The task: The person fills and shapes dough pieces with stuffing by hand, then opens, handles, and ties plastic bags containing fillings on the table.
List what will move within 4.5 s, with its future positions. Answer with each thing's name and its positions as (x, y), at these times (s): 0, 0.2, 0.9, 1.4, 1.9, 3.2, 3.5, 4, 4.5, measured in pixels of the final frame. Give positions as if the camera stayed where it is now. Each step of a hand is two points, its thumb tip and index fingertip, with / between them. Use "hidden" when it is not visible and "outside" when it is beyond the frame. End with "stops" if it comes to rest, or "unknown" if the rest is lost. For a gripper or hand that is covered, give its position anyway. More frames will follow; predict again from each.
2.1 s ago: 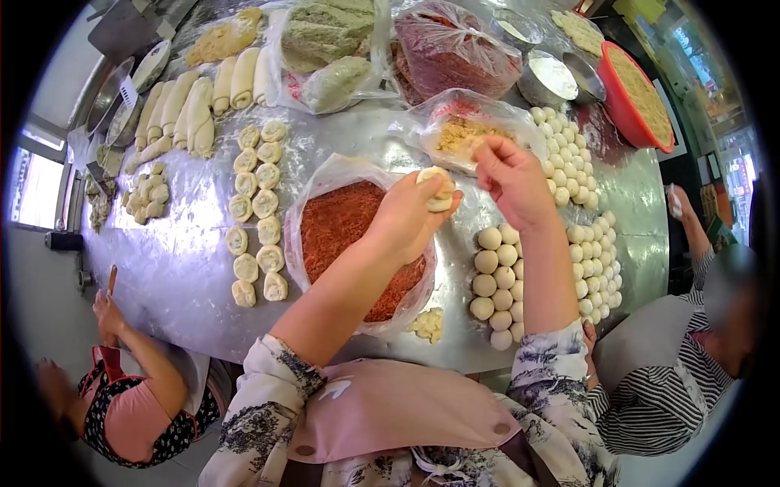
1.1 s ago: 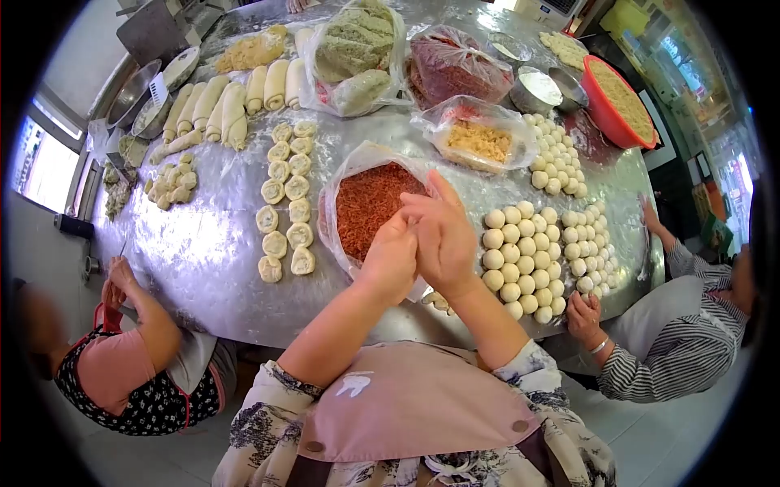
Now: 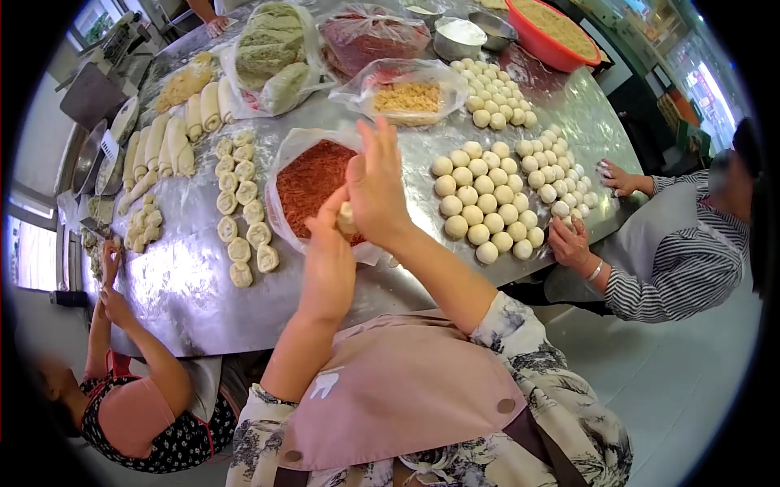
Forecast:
filled dough piece: (349, 219) (338, 218) (312, 215) (337, 220) (396, 168) hidden hidden hidden hidden
filled dough piece: (240, 274) (240, 274) (240, 274) (240, 274) (240, 274) (240, 274) (240, 274) (245, 275) (286, 208)
left hand: (304, 213)/(349, 181) (308, 185)/(317, 194) (276, 184)/(319, 180) (292, 198)/(334, 191) (268, 178)/(320, 141) (249, 293)/(236, 295) (251, 285)/(232, 290) (245, 268)/(237, 271) (277, 197)/(291, 187)
right hand: (335, 176)/(348, 134) (329, 178)/(327, 140) (321, 192)/(308, 211) (348, 203)/(333, 213) (405, 172)/(401, 164) (352, 195)/(350, 179) (351, 216)/(348, 197) (334, 206)/(332, 173) (349, 213)/(348, 209)

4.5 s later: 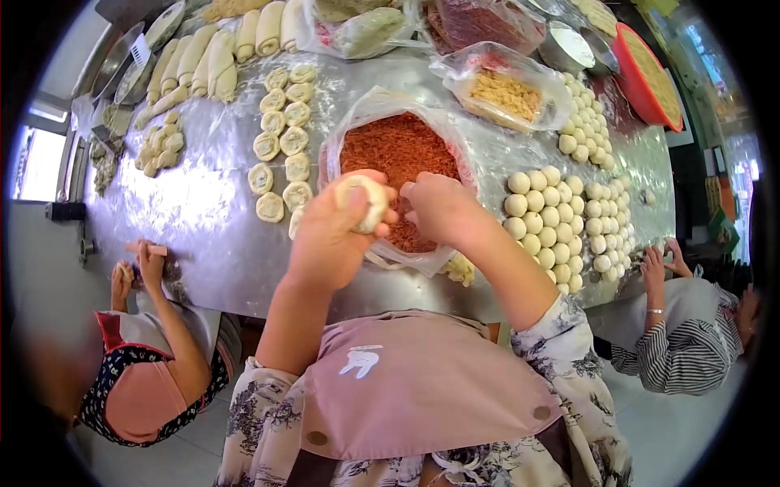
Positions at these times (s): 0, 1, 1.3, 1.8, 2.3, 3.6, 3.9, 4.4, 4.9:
filled dough piece: (361, 202) (394, 183) (400, 186) (392, 172) (406, 196) (412, 181) hidden hidden hidden
left hand: (355, 186)/(374, 175) (392, 163)/(415, 158) (393, 164)/(410, 156) (391, 161)/(406, 152) (412, 182)/(423, 176) (409, 169)/(422, 152) (398, 174)/(411, 158) (341, 163)/(376, 137) (387, 161)/(412, 154)
right hand: (419, 211)/(419, 206) (411, 185)/(405, 155) (413, 181)/(411, 156) (413, 190)/(426, 150) (391, 222)/(409, 161) (434, 155)/(421, 145) (430, 157)/(413, 141) (409, 165)/(405, 155) (429, 147)/(416, 114)

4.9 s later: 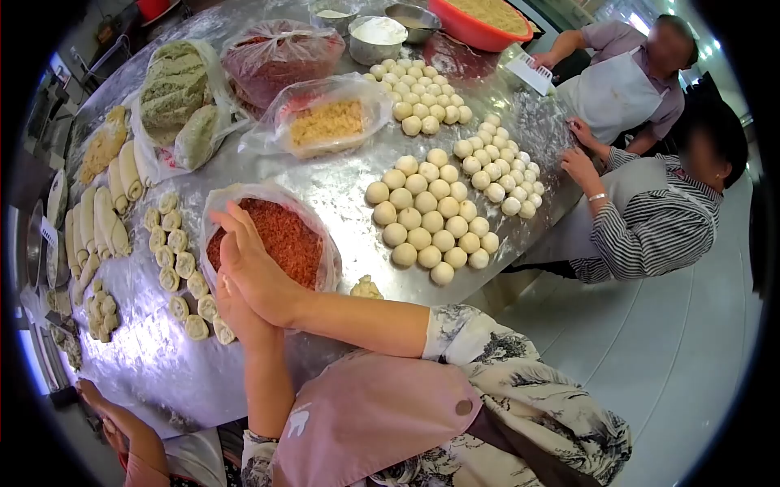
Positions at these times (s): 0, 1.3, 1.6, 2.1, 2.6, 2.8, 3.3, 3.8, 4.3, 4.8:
filled dough piece: hidden hidden (283, 318) (264, 325) (247, 301) (250, 298) (351, 293) (414, 274) (414, 266) (414, 266)
left hand: (217, 264)/(240, 242) (277, 300)/(277, 279) (300, 310)/(302, 309) (216, 283)/(248, 312) (193, 289)/(232, 274) (189, 299)/(234, 257) (211, 299)/(241, 252) (247, 299)/(259, 280) (234, 314)/(244, 298) (201, 340)/(205, 324)
right hand: (221, 245)/(221, 213) (271, 311)/(264, 297) (287, 307)/(285, 302) (364, 299)/(356, 289) (277, 318)/(267, 272) (255, 304)/(255, 287) (349, 305)/(357, 273) (410, 286)/(420, 267) (409, 287)/(416, 267) (419, 276)/(426, 261)

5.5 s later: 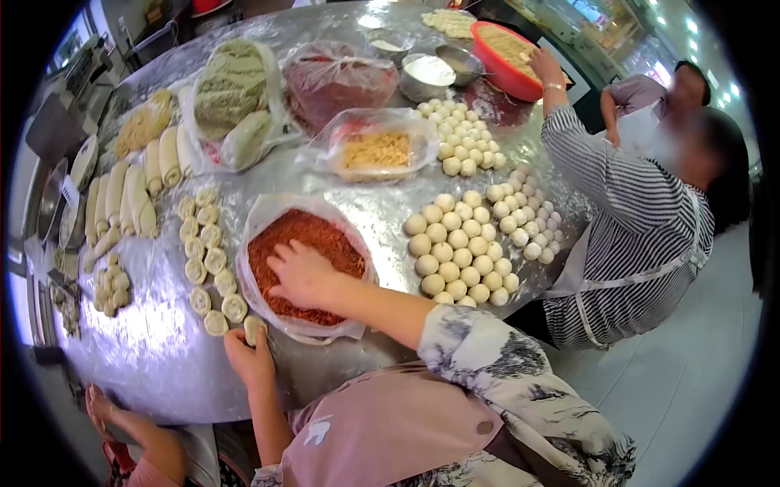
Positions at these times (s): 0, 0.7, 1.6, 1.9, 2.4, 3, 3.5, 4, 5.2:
filled dough piece: (253, 330) (262, 303) (277, 289) (281, 285) (281, 289) (284, 279) (294, 286) (306, 286) hidden
left hand: (254, 331)/(243, 336) (259, 298)/(264, 281) (277, 282)/(279, 266) (267, 271)/(280, 261) (275, 267)/(295, 252) (274, 267)/(288, 254) (285, 273)/(297, 258) (301, 265)/(312, 248) (308, 287)/(299, 251)
right hand: (277, 290)/(278, 261) (312, 281)/(313, 282) (318, 278)/(318, 276) (297, 267)/(303, 261) (285, 269)/(289, 269) (296, 266)/(292, 254) (293, 317)/(281, 258) (296, 263)/(287, 256) (289, 269)/(287, 234)

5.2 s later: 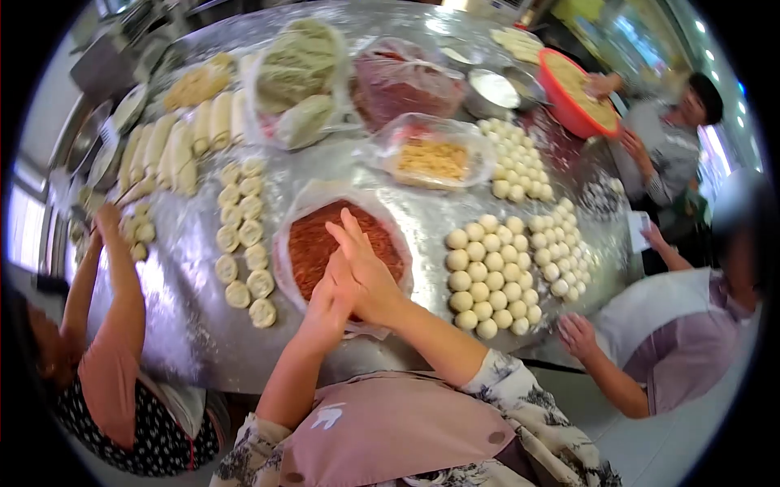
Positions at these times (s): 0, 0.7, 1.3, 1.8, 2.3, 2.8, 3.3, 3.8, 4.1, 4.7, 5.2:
filled dough piece: hidden (332, 289) (341, 304) (321, 319) (351, 296) (352, 309) (344, 295) (454, 215) (450, 218) stops
left hand: (351, 281)/(345, 242) (345, 287)/(339, 274) (356, 290)/(363, 283) (282, 267)/(303, 306) (283, 280)/(332, 262) (318, 284)/(354, 271) (344, 275)/(371, 270) (342, 268)/(357, 262) (327, 270)/(346, 266) (286, 269)/(298, 263) (305, 243)/(280, 216)
right hand: (333, 259)/(337, 224) (326, 297)/(324, 264) (453, 292)/(455, 287) (422, 327)/(425, 315) (353, 299)/(351, 293) (361, 290)/(346, 297) (361, 283)/(348, 292) (446, 217)/(465, 208) (450, 212)/(464, 209) (447, 222)/(456, 209) (393, 331)/(380, 318)

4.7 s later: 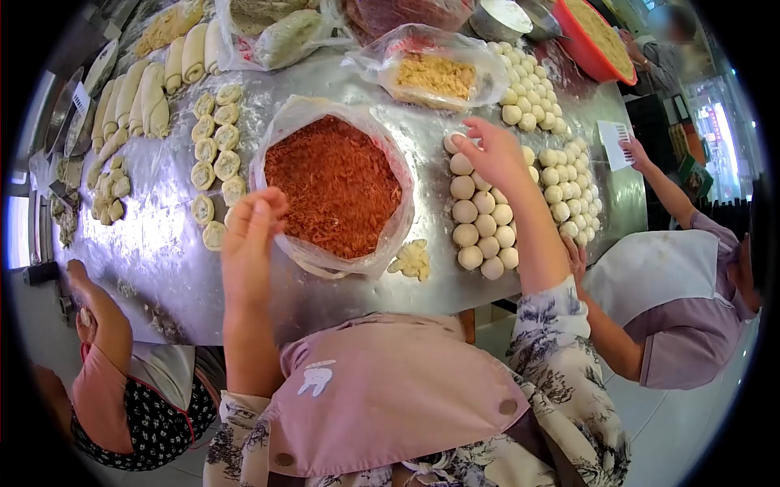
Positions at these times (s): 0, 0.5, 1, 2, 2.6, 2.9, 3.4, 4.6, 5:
plastic bag of red shredded filling: (333, 186) (332, 188) (333, 185) (290, 180) (329, 194) (329, 196) (319, 203) (314, 181) (320, 182)
left hand: (259, 201)/(274, 192) (281, 167)/(250, 138) (306, 109)/(289, 96) (130, 7)/outside (313, 124)/(296, 140) (320, 126)/(306, 130) (358, 109)/(333, 110) (244, 137)/(264, 152) (257, 134)/(271, 140)
right hand: (454, 143)/(464, 130) (390, 271)/(374, 256) (401, 270)/(404, 250) (472, 50)/(452, 95) (315, 157)/(320, 101) (332, 115)/(327, 109) (323, 130)/(318, 155) (349, 157)/(359, 165) (364, 138)/(370, 161)

